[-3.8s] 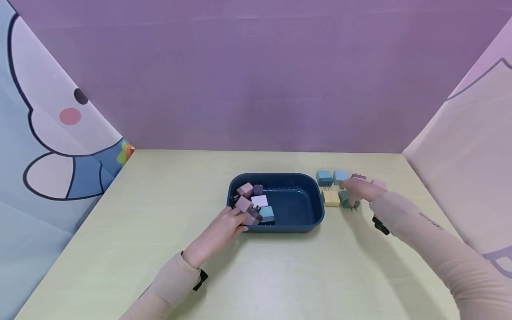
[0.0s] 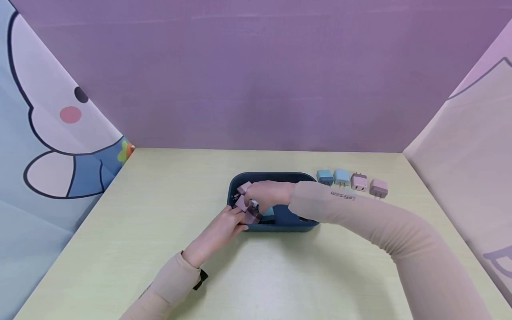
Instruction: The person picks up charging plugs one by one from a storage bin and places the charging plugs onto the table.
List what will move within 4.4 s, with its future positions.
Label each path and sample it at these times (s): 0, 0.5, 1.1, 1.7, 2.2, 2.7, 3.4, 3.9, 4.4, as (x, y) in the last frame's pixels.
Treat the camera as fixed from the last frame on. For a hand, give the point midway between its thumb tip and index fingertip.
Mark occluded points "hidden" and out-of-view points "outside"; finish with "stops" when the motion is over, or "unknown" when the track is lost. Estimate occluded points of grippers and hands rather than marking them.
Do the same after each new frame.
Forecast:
pink charging plug: (252, 217) (252, 217) (250, 218) (250, 217) (255, 212) (260, 205) (267, 196) (278, 191) (287, 186)
right hand: (252, 211) (249, 218) (251, 219) (254, 219) (253, 215) (258, 207) (266, 199) (276, 193) (285, 188)

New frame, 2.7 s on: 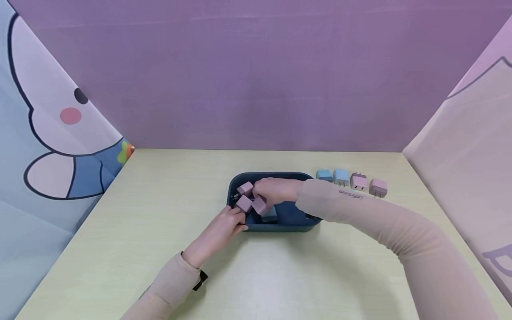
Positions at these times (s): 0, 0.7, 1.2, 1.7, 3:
pink charging plug: (260, 205) (267, 196) (278, 191) (287, 186) (318, 181)
right hand: (258, 208) (266, 199) (276, 193) (284, 188) (318, 182)

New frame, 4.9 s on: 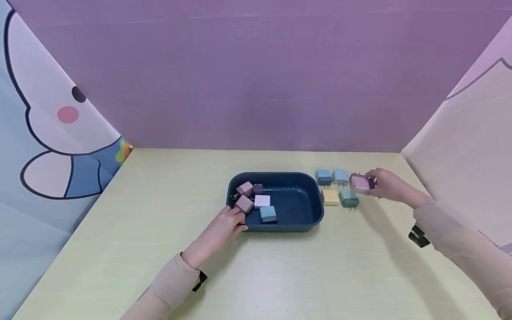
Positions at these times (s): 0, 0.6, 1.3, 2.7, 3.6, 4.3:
pink charging plug: (362, 184) (369, 191) (368, 198) (367, 201) stops
right hand: (364, 185) (369, 193) (368, 200) (367, 203) (369, 204) (357, 190)

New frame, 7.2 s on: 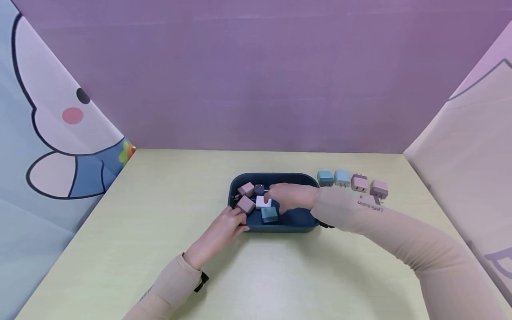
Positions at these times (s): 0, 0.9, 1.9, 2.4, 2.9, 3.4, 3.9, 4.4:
blue charging plug: (270, 214) (269, 214) (268, 216) (271, 210) (274, 206) (279, 202) (287, 198) hidden
right hand: (272, 209) (266, 215) (265, 219) (268, 213) (273, 208) (277, 205) (285, 203) unknown

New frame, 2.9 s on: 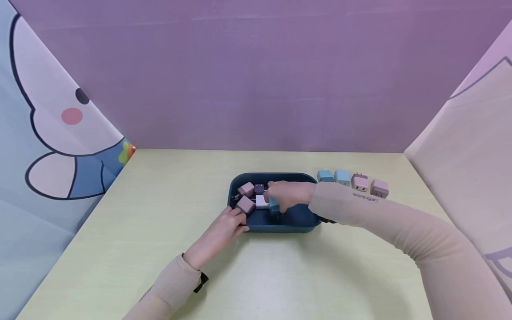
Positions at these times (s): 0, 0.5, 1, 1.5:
blue charging plug: (274, 206) (279, 202) (287, 198) hidden
right hand: (273, 208) (277, 205) (285, 203) unknown

